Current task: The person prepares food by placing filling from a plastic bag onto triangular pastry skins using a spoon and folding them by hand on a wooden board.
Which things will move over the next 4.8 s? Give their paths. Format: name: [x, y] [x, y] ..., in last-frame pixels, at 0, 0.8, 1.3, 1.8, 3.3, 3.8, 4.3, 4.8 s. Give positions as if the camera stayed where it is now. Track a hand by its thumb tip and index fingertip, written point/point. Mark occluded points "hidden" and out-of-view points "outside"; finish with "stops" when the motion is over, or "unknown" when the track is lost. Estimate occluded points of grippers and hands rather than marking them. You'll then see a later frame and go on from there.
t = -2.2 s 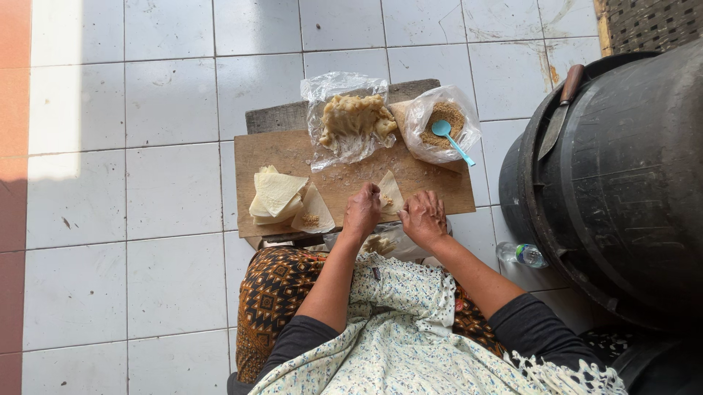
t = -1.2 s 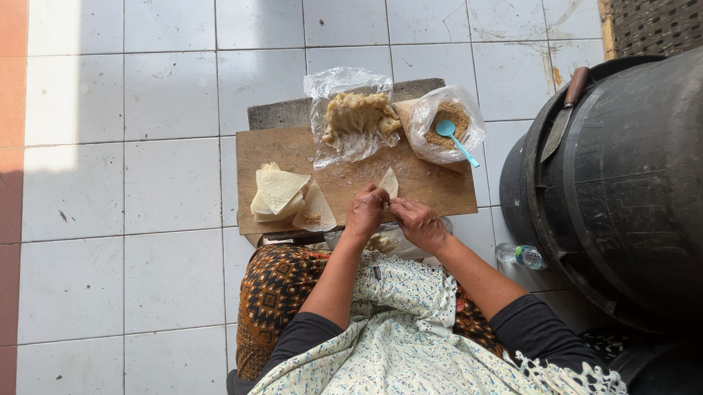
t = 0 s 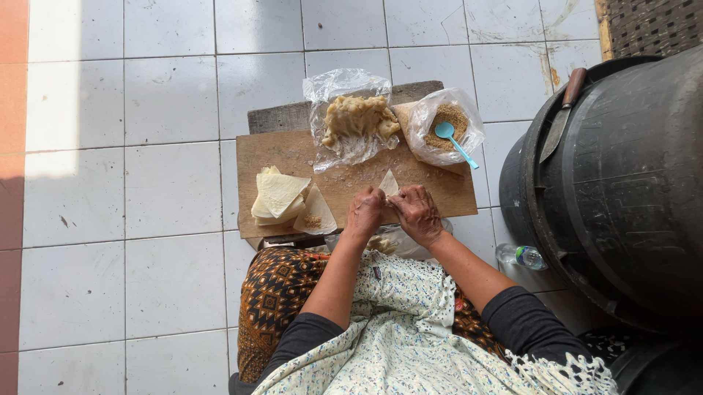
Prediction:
triangular pastry skin with filling: [389, 189] [387, 192] [386, 193] [384, 194] [379, 224] [362, 229] [342, 218] [340, 213]
left hand: [379, 206]/[382, 199] [382, 208]/[382, 207] [379, 208]/[382, 204] [380, 210]/[377, 190] [368, 216]/[370, 210] [355, 228]/[356, 224] [336, 216]/[334, 208] [334, 210]/[333, 204]
right hand: [394, 206]/[392, 198] [401, 211]/[395, 204] [398, 211]/[391, 200] [387, 211]/[387, 187] [384, 220]/[376, 225] [369, 219]/[362, 224] [384, 164]/[367, 148] [384, 160]/[369, 152]

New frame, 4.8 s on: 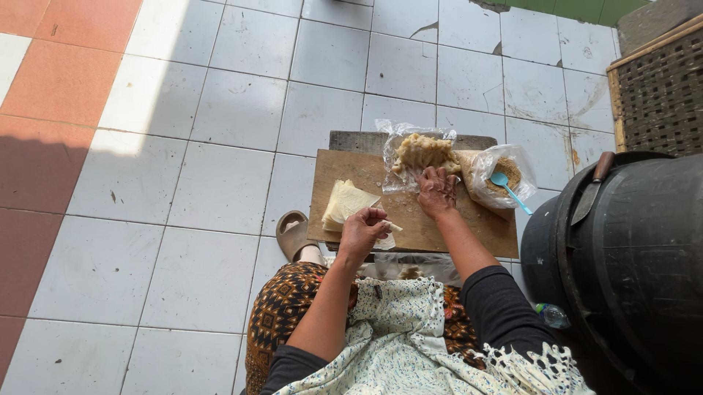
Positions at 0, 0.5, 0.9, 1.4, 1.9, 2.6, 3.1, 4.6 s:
triangular pastry skin with filling: [392, 226] [386, 228] [393, 229] [394, 228] [403, 235] hidden hidden hidden
triangular pastry skin with filling: [384, 240] [384, 240] [384, 240] [384, 240] [384, 240] [384, 240] [369, 234] [369, 223]
left hand: [388, 222]/[387, 217] [387, 223]/[386, 217] [390, 226]/[390, 218] [390, 223]/[388, 215] [394, 226]/[394, 221] [353, 232]/[343, 234] [350, 234]/[345, 237] [359, 232]/[358, 229]
right hand: [430, 190]/[416, 180] [421, 248]/[392, 230] [428, 243]/[404, 221] [425, 244]/[406, 235] [410, 239]/[413, 222] [407, 241]/[398, 229] [387, 230]/[375, 215] [381, 247]/[372, 231]

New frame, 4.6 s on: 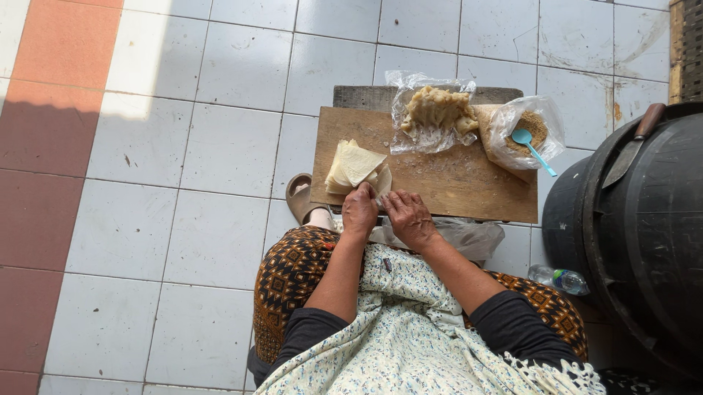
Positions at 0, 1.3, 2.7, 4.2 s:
triangular pastry skin with filling: [380, 187] [402, 189] [413, 181] [402, 169]
left hand: [372, 196]/[371, 194] [381, 204]/[384, 202] [382, 200]/[384, 198] [387, 197]/[379, 181]
right hand: [394, 212]/[385, 195] [393, 207]/[400, 206] [404, 200]/[400, 196] [388, 193]/[389, 171]

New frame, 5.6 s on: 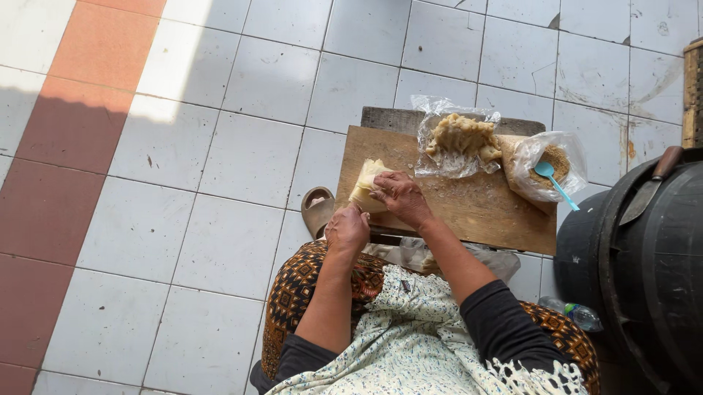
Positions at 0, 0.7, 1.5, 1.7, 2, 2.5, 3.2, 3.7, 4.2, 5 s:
small bunch of pastry skins: [371, 187] [399, 207] [413, 214] [410, 211] [400, 209] [382, 195] [417, 215] [417, 211] [406, 210] [428, 224]
triangular pastry skin: hidden hidden hidden hidden [440, 193] [419, 204] [424, 193] stops
triangular pastry skin: hidden hidden hidden hidden hidden hidden hidden hidden [453, 211] [463, 200]
left hand: [367, 214]/[360, 214] [378, 192]/[392, 190] [393, 194]/[409, 193] [412, 209]/[414, 195] [397, 205]/[400, 194] [377, 190]/[378, 181] [397, 195]/[417, 200] [418, 213]/[423, 208] [401, 202]/[406, 197] [426, 213]/[433, 209]
right hand: [371, 196]/[374, 183] [407, 222]/[401, 214] [413, 222]/[410, 218] [422, 211]/[417, 211] [456, 191]/[451, 191] [426, 223]/[421, 213] [418, 225]/[425, 211] [428, 218]/[423, 213] [455, 228]/[454, 221] [457, 216]/[449, 214]

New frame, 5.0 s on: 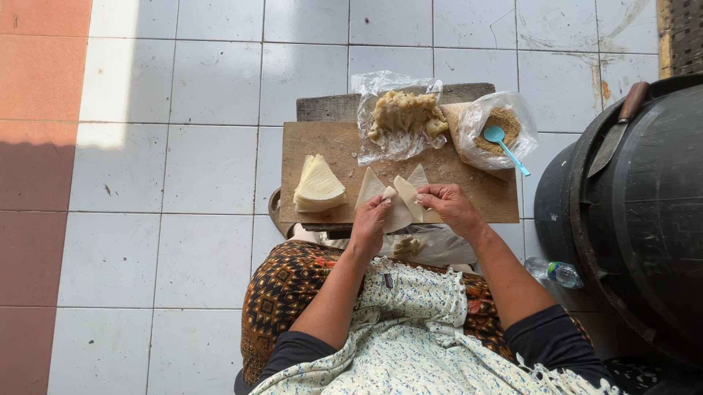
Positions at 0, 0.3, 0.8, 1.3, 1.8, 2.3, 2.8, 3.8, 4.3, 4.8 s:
small bunch of pastry skins: [393, 212] [383, 205] [401, 211] [403, 208] [394, 203] [377, 197] [395, 204] [316, 181] [316, 187] [316, 187]
triangular pastry skin: [409, 196] [446, 173] [411, 191] [412, 192] [441, 186] [444, 187] [449, 192] stops
left hand: [389, 200]/[397, 195] [375, 195]/[380, 189] [406, 200]/[412, 195] [418, 212]/[417, 199] [387, 207]/[394, 194] [374, 199]/[378, 189] [384, 199]/[396, 203] [315, 183]/[313, 177] [365, 213]/[363, 217] [359, 207]/[359, 208]
right hand: [419, 198]/[412, 197] [452, 181]/[452, 173] [414, 206]/[410, 201] [416, 202]/[413, 200] [451, 177]/[446, 177] [460, 204]/[454, 202] [392, 216]/[395, 202] [359, 193]/[355, 186] [380, 213]/[379, 205] [377, 213]/[378, 210]

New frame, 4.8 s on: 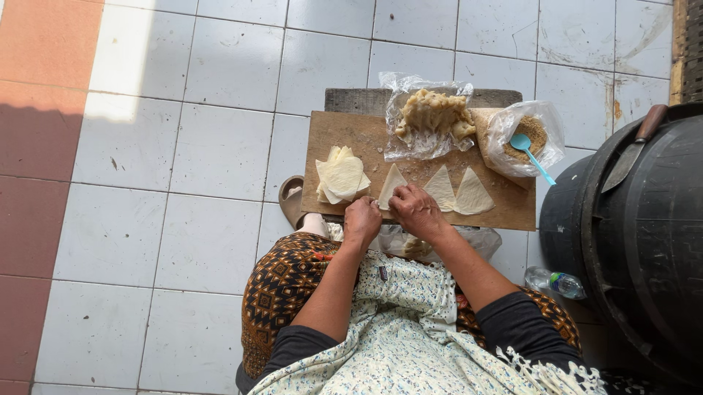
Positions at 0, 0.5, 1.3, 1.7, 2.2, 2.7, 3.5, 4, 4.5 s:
left hand: [375, 201]/[374, 202] [372, 200]/[371, 202] [386, 196]/[387, 196] [387, 197]/[387, 196] [380, 193]/[385, 198] [383, 195]/[390, 197] [389, 195]/[392, 195] [390, 195]/[392, 198] [385, 194]/[386, 197]
right hand: [393, 208]/[395, 205] [390, 206]/[389, 203] [393, 199]/[391, 198] [395, 197]/[394, 197] [406, 188]/[402, 191] [394, 202]/[394, 198] [396, 200]/[394, 200] [397, 198]/[394, 197] [408, 189]/[403, 190]

